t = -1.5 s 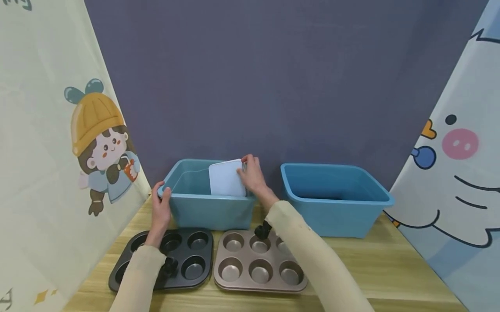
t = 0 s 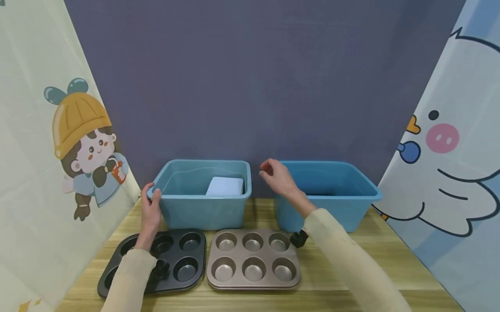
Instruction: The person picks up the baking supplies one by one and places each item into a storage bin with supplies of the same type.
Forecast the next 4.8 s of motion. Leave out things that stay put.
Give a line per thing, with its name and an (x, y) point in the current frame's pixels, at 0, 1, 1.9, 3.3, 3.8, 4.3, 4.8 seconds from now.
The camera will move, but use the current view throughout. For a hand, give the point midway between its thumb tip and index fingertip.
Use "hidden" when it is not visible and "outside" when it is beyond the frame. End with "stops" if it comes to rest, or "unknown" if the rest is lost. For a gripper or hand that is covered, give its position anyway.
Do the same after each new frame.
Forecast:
right hand: (262, 171) (296, 175) (330, 176) (370, 185) stops

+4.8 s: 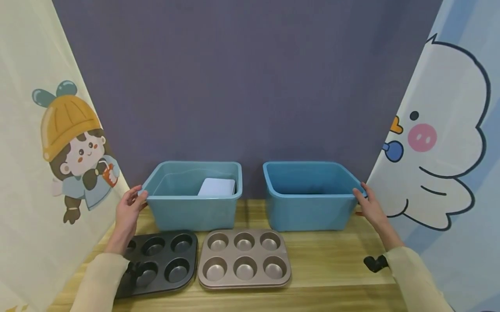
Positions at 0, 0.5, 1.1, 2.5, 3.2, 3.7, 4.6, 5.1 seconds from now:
rose-gold six-cup muffin pan: (245, 257) (245, 257) (245, 257) (245, 257) (245, 256) (252, 258) (255, 259) (256, 253)
left hand: (142, 189) (140, 191) (155, 207) (214, 229) (219, 243) (226, 247) (228, 245) (232, 237)

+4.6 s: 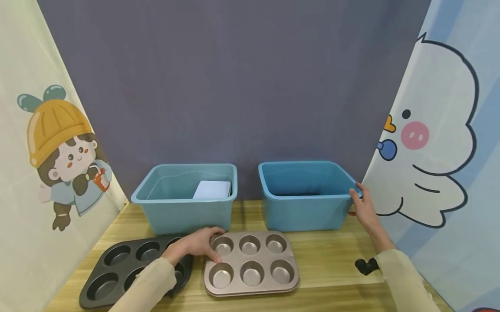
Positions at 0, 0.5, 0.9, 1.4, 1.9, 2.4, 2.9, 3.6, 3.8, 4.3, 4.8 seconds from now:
rose-gold six-cup muffin pan: (251, 262) (252, 255) (255, 254) (259, 255) (266, 252) (273, 243) (280, 225) (297, 187) (301, 180) (308, 161) (306, 163)
left hand: (224, 248) (227, 240) (231, 229) (237, 222) (245, 218) (251, 213) (258, 193) (268, 160) (271, 154) (277, 140) (279, 143)

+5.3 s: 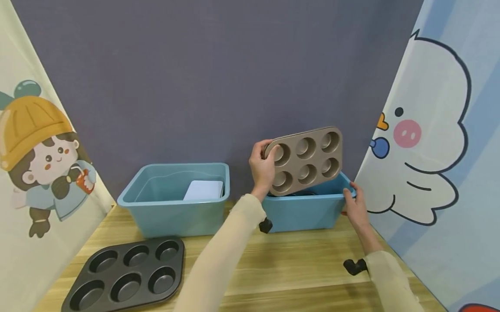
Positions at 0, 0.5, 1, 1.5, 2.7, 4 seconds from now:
rose-gold six-cup muffin pan: (305, 160) (300, 181) (298, 185) (300, 187) (291, 193) (291, 193)
left hand: (278, 144) (282, 160) (279, 170) (282, 180) (272, 189) (215, 223)

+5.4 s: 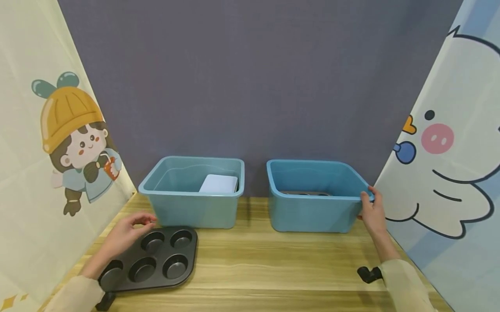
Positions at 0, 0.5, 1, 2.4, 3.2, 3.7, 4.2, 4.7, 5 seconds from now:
black six-cup muffin pan: (145, 257) (145, 257) (145, 257) (171, 260) (184, 269) (201, 277) (216, 282) (238, 281) (249, 271)
left hand: (155, 224) (131, 226) (127, 234) (149, 243) (165, 251) (179, 255) (195, 251) (213, 246) (223, 239)

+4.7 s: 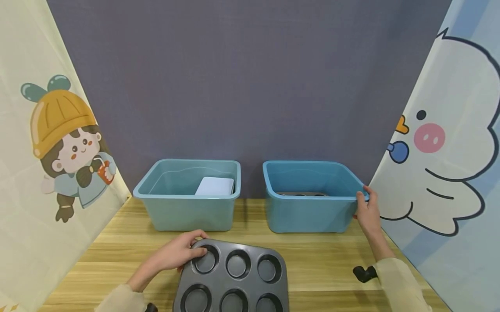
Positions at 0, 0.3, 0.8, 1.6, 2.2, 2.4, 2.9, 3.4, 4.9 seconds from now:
black six-cup muffin pan: (235, 284) (247, 274) (259, 254) (277, 225) (291, 204) (294, 195) (302, 178) (318, 160) (316, 185)
left hand: (210, 249) (220, 242) (231, 226) (249, 198) (259, 176) (262, 167) (271, 151) (286, 137) (299, 167)

